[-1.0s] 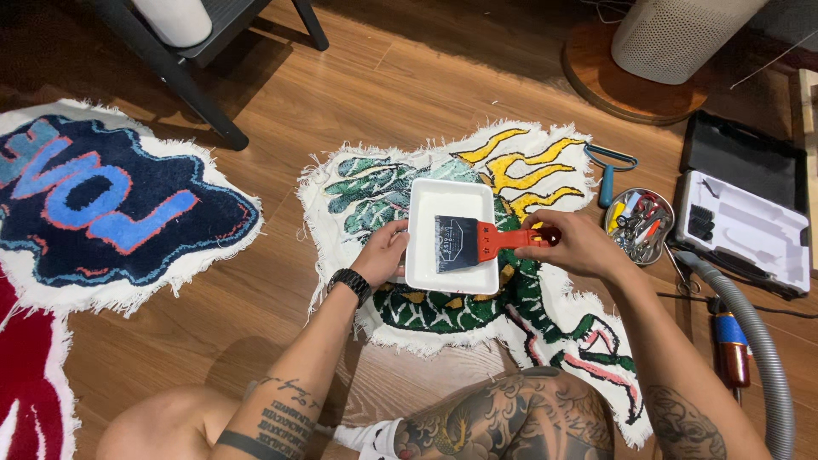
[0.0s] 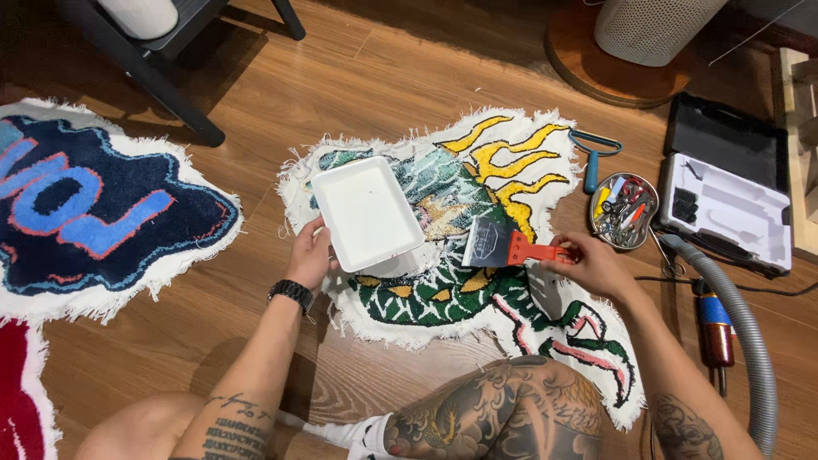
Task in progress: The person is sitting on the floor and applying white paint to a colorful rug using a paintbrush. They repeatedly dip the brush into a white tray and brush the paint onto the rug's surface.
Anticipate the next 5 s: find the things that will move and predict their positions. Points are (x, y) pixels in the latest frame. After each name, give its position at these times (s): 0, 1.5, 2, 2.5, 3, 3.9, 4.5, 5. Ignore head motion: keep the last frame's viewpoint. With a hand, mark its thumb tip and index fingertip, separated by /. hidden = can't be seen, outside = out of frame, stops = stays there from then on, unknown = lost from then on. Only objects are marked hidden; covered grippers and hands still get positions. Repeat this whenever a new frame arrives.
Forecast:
white rectangular plastic tray: (367, 213) (421, 234) (436, 237) (443, 239) (438, 233) (370, 213) stops
red-handled scraper with wide dark blade: (518, 249) (514, 229) (496, 244) (490, 241) (500, 234) (494, 286) (532, 289) (555, 274)
left hand: (328, 229)/(329, 220) (376, 238)/(377, 226) (389, 240)/(393, 228) (396, 243)/(402, 231) (391, 241)/(395, 230) (332, 231)/(331, 221) stops
right hand: (540, 266)/(549, 250) (550, 240)/(555, 219) (525, 256)/(529, 236) (515, 260)/(522, 235) (525, 253)/(531, 229) (516, 302)/(522, 282) (559, 308)/(564, 286) (578, 287)/(583, 270)

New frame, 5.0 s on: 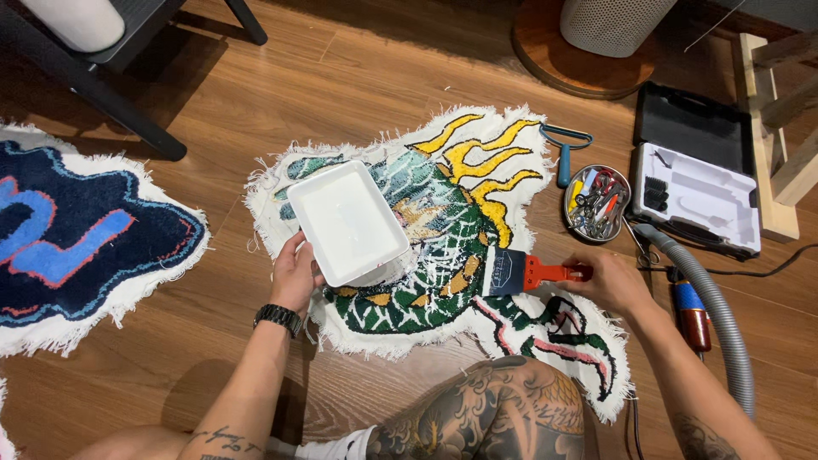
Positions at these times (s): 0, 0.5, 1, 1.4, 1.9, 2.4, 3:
white rectangular plastic tray: (348, 222) (349, 229) (333, 237) (320, 239) (293, 238) (287, 244) (283, 240)
red-handled scraper with wide dark blade: (533, 272) (538, 258) (457, 288) (440, 289) (402, 306) (391, 330) (368, 330)
left hand: (308, 247)/(307, 235) (307, 251)/(308, 237) (292, 263)/(291, 249) (279, 266)/(279, 253) (252, 268)/(253, 255) (247, 271)/(249, 259) (243, 269)/(247, 256)
right hand: (556, 285)/(561, 267) (564, 267)/(564, 252) (480, 294)/(482, 278) (468, 299)/(468, 284) (424, 333)/(431, 311) (397, 370)/(415, 338) (362, 367)/(387, 336)

